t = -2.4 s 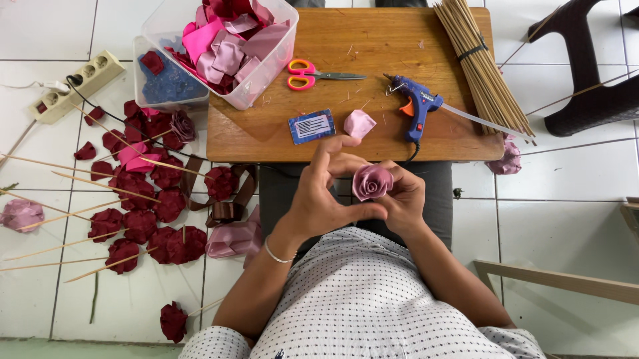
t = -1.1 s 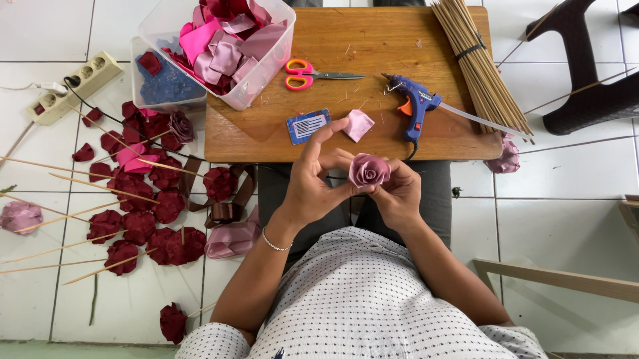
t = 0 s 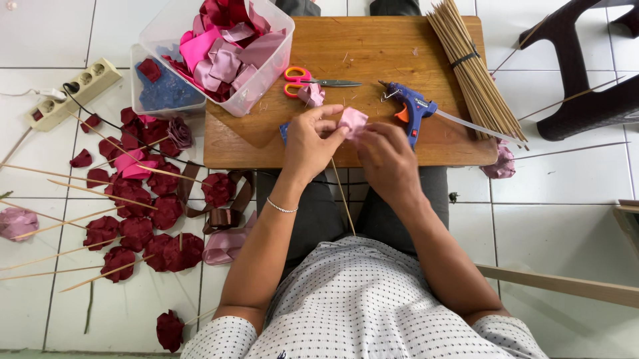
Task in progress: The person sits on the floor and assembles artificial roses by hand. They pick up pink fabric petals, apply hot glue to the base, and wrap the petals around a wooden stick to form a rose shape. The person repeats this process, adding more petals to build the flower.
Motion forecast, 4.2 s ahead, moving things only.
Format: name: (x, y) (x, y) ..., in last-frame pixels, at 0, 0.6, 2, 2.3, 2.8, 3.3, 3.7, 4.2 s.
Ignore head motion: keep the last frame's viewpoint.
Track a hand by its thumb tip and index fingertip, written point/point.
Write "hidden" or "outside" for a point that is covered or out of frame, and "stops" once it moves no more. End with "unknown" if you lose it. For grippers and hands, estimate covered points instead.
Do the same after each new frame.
blue hot glue gun: (411, 106) (416, 100) (391, 147) (396, 140) (394, 137) (410, 118) (404, 107) (396, 114)
pink fabric petal: (352, 122) (350, 117) (345, 110) (350, 114) (356, 121) (352, 120) (319, 121) (273, 119)
left hand: (346, 129)/(343, 105) (343, 124)/(340, 112) (337, 114)/(334, 107) (341, 119)/(340, 111) (348, 123)/(348, 115) (341, 123)/(341, 115) (307, 124)/(305, 116) (263, 124)/(258, 122)
right hand: (356, 139)/(358, 136) (415, 130)/(441, 117) (384, 153)/(397, 162) (388, 146)/(403, 156) (385, 144)/(399, 152) (406, 129)/(407, 145) (405, 120)/(421, 124) (318, 121)/(321, 117)

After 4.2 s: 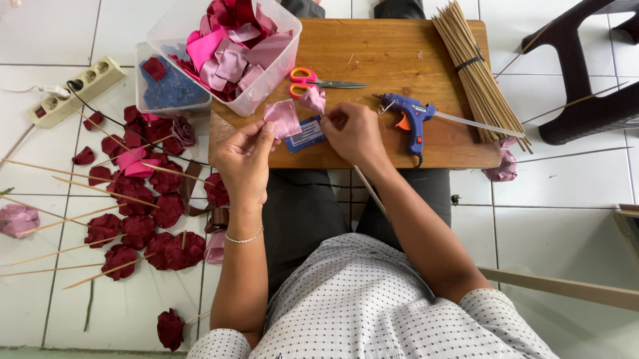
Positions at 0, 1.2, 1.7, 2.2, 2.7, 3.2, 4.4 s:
pink fabric rose on a wooden stick: (313, 99) (378, 195) (381, 195) (379, 201) (381, 201) (379, 210) (373, 221)
pink fabric petal: (283, 119) (363, 187) hidden hidden hidden hidden hidden
left hand: (272, 124)/(266, 121) (360, 190)/(360, 196) (376, 214)/(353, 181) (381, 214)/(340, 162) (379, 204)/(338, 145) (383, 216)/(328, 151) (396, 269)/(349, 156)
right hand: (325, 121)/(328, 118) (382, 184)/(387, 200) (379, 188)/(394, 207) (369, 215)/(387, 213) (369, 207)/(385, 212) (370, 215)/(388, 219) (379, 229)/(384, 214)

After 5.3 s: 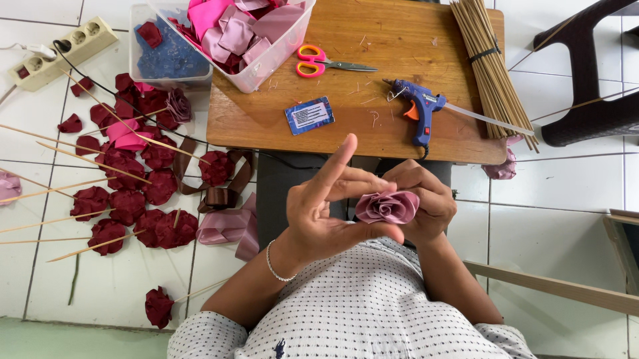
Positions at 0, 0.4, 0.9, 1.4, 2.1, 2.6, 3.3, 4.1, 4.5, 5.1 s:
pink fabric petal: hidden hidden hidden hidden hidden hidden hidden (395, 185) (373, 206) (370, 216)
left hand: (399, 243)/(347, 140) (387, 201)/(394, 204) (384, 193)/(396, 165) (389, 181)/(376, 188) (387, 234)/(366, 158) (278, 65)/(277, 68) (214, 23)/(234, 13) (358, 130)/(366, 124) (396, 164)/(393, 152) (392, 173)/(382, 169)
right hand: (384, 212)/(395, 204) (390, 185)/(400, 196) (384, 190)/(392, 195) (382, 184)/(388, 193) (376, 215)/(386, 209) (359, 149)/(368, 152) (369, 153)/(383, 162) (407, 178)/(435, 135) (387, 198)/(396, 157) (383, 206)/(388, 170)

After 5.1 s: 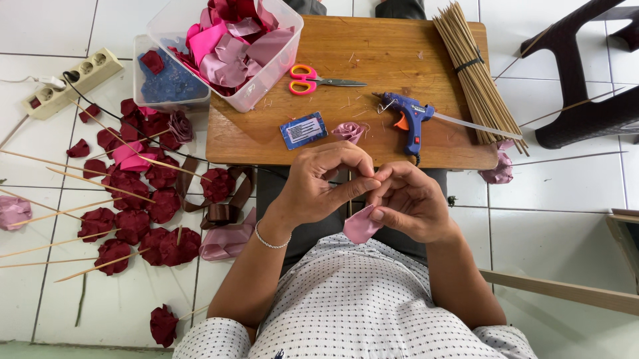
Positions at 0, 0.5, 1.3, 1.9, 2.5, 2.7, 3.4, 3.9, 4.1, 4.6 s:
blue hot glue gun: (410, 114) (410, 114) (410, 114) (410, 114) (402, 114) (414, 104) (392, 166) (390, 164) (397, 160) (406, 153)
pink fabric petal: (361, 224) (360, 205) (379, 184) (395, 159) (353, 131) (345, 129) (347, 127) (342, 125) (346, 127) (358, 140)
left hand: (376, 182)/(368, 178) (372, 166)/(371, 180) (361, 190)/(365, 186) (374, 168)/(366, 165) (345, 136)/(343, 123) (336, 133)/(335, 121) (340, 133)/(338, 123) (336, 132)/(334, 120) (341, 134)/(340, 124) (350, 140)/(348, 131)
right hand: (374, 214)/(376, 179) (377, 201)/(384, 175) (378, 185)/(359, 193) (411, 157)/(427, 154) (413, 142)/(425, 134) (418, 139)/(441, 134) (383, 176)/(394, 172) (384, 171)/(398, 176) (389, 168)/(402, 175) (397, 161)/(410, 171)

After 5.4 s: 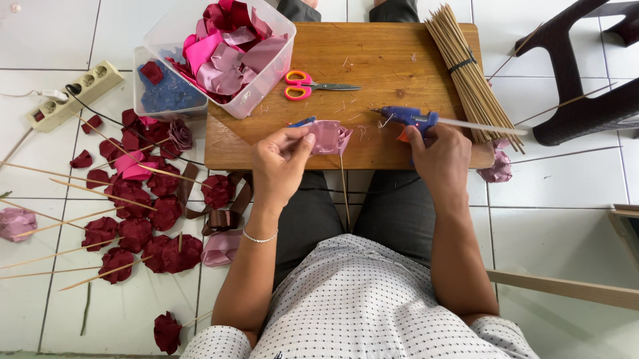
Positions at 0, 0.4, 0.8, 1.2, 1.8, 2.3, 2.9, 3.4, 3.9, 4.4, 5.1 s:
pink fabric rose on a wooden stick: (341, 138) (336, 138) (374, 168) (417, 212) (386, 212) (390, 213) (391, 222) (384, 229) (388, 228) (387, 232) (360, 176)
pink fabric petal: (324, 137) (292, 131) (312, 156) (361, 195) (375, 206) (376, 206) hidden hidden hidden hidden hidden
left hand: (310, 135)/(308, 129) (280, 134)/(277, 129) (297, 155)/(297, 153) (340, 199)/(342, 202) (368, 212)/(369, 213) (367, 212)/(370, 211) (399, 228)/(352, 175) (384, 237)/(324, 173) (396, 244)/(328, 166) (382, 303)/(326, 166) (224, 68)/(230, 70)
right hand: (411, 129)/(422, 137) (335, 164)/(341, 154) (359, 179)/(363, 166) (416, 218)/(419, 210) (385, 214)/(401, 209) (394, 209)/(402, 208) (394, 225)/(405, 217) (389, 230)/(401, 225) (393, 224)/(402, 220) (388, 217)/(393, 220) (358, 192)/(366, 186)

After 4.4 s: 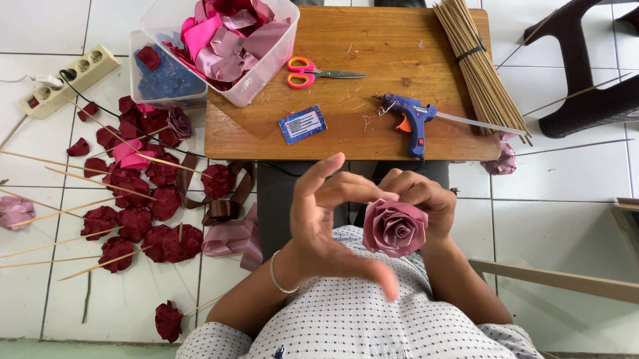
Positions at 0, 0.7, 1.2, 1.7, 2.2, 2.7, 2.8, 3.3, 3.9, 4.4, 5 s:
pink fabric rose on a wooden stick: (395, 227) (365, 168) (347, 152) stops
blue hot glue gun: (411, 115) (411, 115) (411, 115) (411, 115) (416, 111) (432, 132) (423, 141) (392, 148) (408, 137) (407, 139) (434, 116)
pink fabric petal: hidden hidden hidden (227, 50) (323, 92) (350, 106) (352, 108) (356, 109) (359, 115) (366, 124) (339, 130)
left hand: (389, 300)/(333, 158) (225, 53)/(231, 55) (221, 73)/(219, 57) (209, 54)/(222, 48) (315, 96)/(314, 86) (346, 112)/(342, 99) (343, 112)/(340, 101) (349, 113)/(346, 103) (350, 121)/(348, 110) (356, 127)/(358, 117) (332, 137)/(325, 125)
right hand: (394, 211)/(398, 213) (362, 184)/(371, 178) (353, 172)/(359, 170) (382, 158)/(391, 166) (426, 131)/(439, 124) (434, 142)/(417, 140) (416, 151)/(403, 148) (386, 154)/(396, 158) (401, 147)/(414, 157) (398, 148)/(408, 158) (419, 129)/(425, 128)

